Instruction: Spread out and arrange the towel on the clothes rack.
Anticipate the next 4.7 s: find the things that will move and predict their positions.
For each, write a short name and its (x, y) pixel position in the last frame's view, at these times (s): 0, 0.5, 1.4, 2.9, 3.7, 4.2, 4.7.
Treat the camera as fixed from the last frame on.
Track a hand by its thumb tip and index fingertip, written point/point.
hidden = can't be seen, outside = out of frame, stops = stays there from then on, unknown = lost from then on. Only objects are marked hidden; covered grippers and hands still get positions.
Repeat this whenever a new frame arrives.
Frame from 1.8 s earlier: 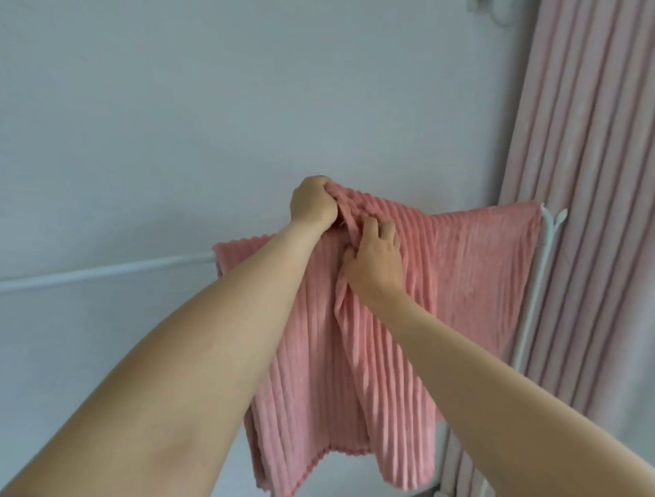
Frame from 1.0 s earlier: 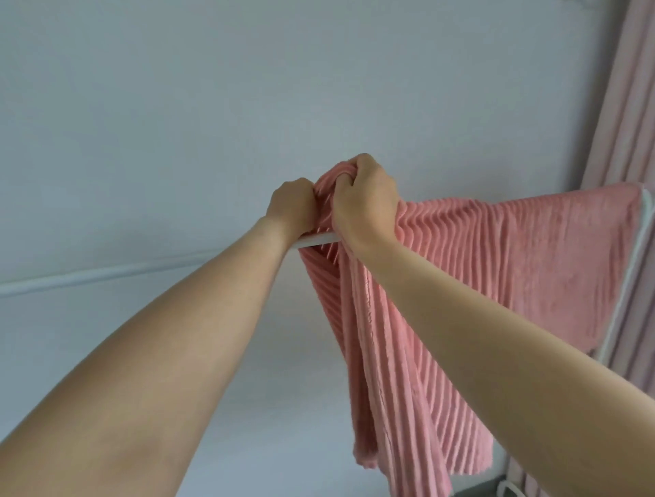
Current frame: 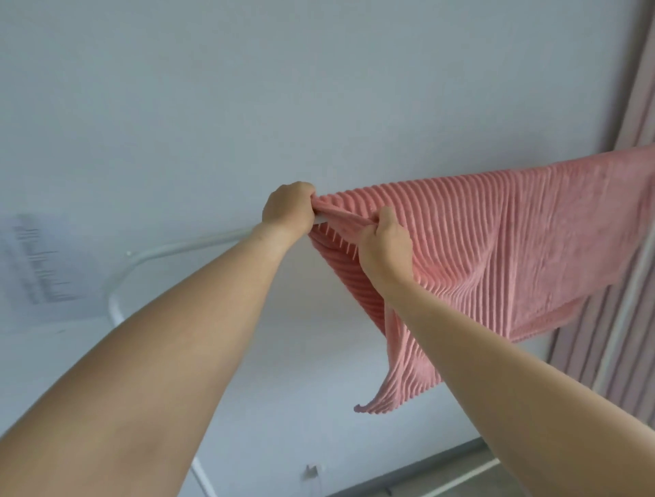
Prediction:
pink ribbed towel: (476, 261) (369, 290) (197, 328) (158, 342) (130, 349) (127, 346) (163, 337)
left hand: (306, 209)/(307, 211) (216, 219)/(222, 223) (107, 247)/(125, 254) (123, 307)/(128, 317) (98, 292)/(111, 276) (83, 265)/(82, 274) (93, 274)/(109, 260)
right hand: (378, 229)/(373, 227) (271, 230)/(274, 233) (138, 284)/(135, 295) (124, 333)/(115, 353) (110, 328)/(109, 329) (124, 271)/(123, 236) (175, 286)/(189, 242)

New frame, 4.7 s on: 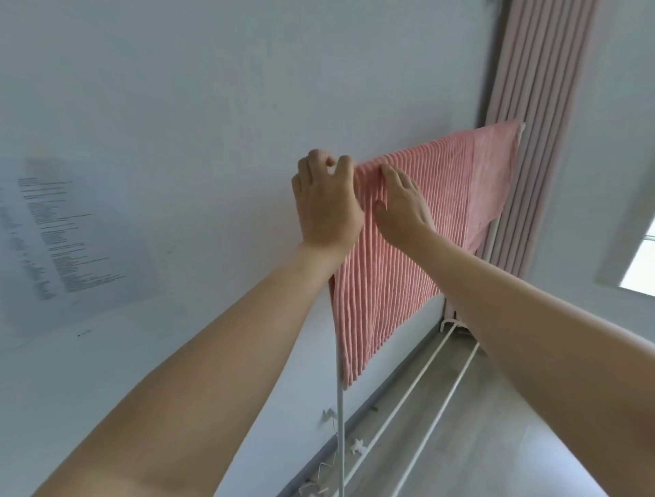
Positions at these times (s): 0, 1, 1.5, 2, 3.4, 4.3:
pink ribbed towel: (420, 231) (359, 218) (359, 218) (359, 218) (526, 161) (538, 154)
left hand: (336, 189)/(345, 176) (535, 252)/(519, 248) (529, 198)/(521, 196) (516, 183)/(511, 185) (521, 141)/(516, 144) (525, 123)/(514, 120)
right hand: (381, 201)/(386, 161) (576, 251)/(577, 247) (554, 198)/(557, 196) (525, 179)/(525, 175) (510, 137)/(516, 142) (528, 117)/(529, 110)

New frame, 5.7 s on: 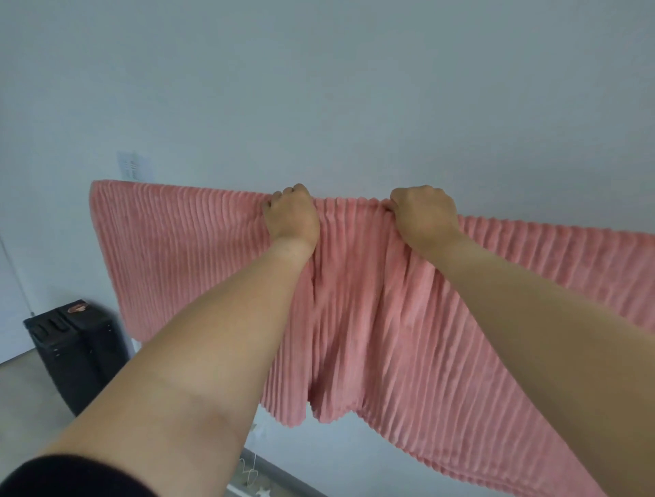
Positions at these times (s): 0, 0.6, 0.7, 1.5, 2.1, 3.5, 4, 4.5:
pink ribbed towel: (358, 307) (409, 322) (414, 326) (429, 322) (549, 354) (521, 355) (510, 341) (484, 340)
left hand: (294, 208)/(299, 205) (386, 202)/(377, 207) (430, 205)/(418, 220) outside outside outside outside outside
right hand: (390, 195)/(404, 210) (478, 198)/(492, 216) (469, 206)/(489, 228) outside outside outside outside outside

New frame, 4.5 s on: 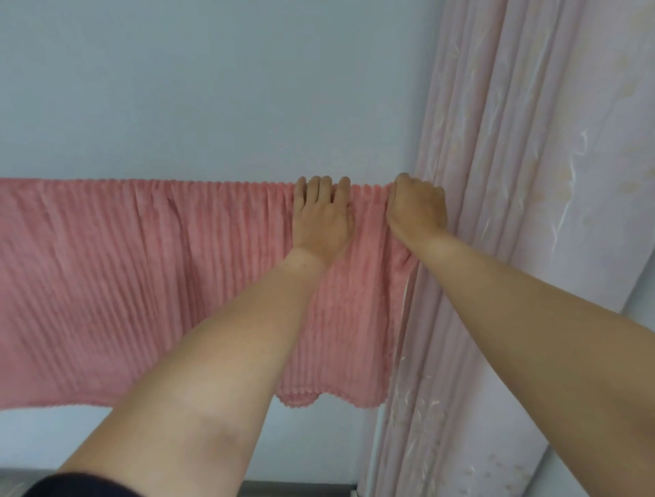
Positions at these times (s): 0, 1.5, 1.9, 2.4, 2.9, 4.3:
pink ribbed towel: (189, 287) (279, 292) (231, 282) (89, 297) (89, 297) (10, 269)
left hand: (343, 206)/(339, 185) (320, 393)/(315, 400) (302, 424)/(301, 423) outside outside outside
right hand: (403, 188)/(403, 192) (379, 404)/(379, 406) (344, 414)/(339, 410) (95, 469)/(104, 466) outside outside

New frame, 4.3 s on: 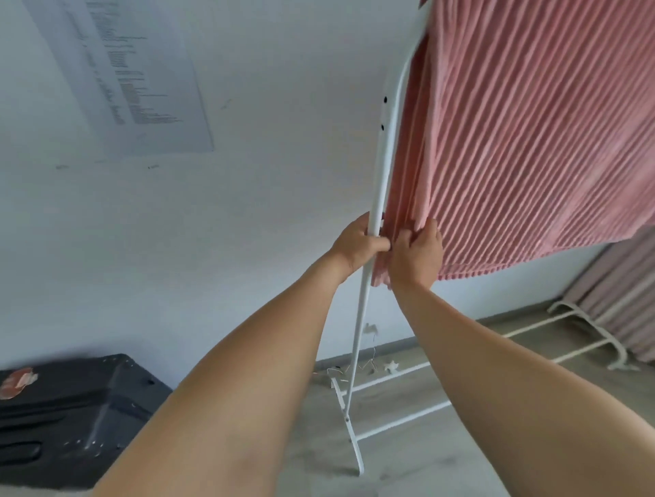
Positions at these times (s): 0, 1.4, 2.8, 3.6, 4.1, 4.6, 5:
pink ribbed towel: (527, 128) (551, 129) (522, 162) (498, 154) (486, 165) (467, 173) (444, 183)
left hand: (387, 245)/(395, 231) (347, 30)/(360, 43) (369, 252)/(380, 259) (356, 245)/(352, 256) (367, 241)/(375, 261) (344, 258)/(347, 266) (339, 263)/(336, 272)
right hand: (413, 230)/(414, 235) (377, 37)/(374, 69) (399, 277)/(394, 278) (366, 285)/(366, 285) (378, 273)/(374, 276) (370, 288)/(364, 294) (354, 312)/(358, 309)

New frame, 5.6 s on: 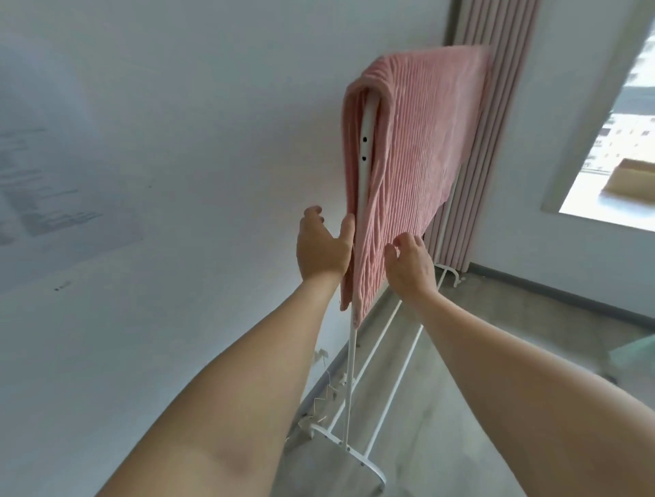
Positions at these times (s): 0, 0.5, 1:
pink ribbed towel: (414, 154) (455, 131) (479, 104)
left hand: (349, 212)/(320, 208) (373, 62)/(367, 76) (406, 54)/(378, 75)
right hand: (391, 243)/(395, 243) (428, 119)/(418, 82) (390, 67)/(382, 70)

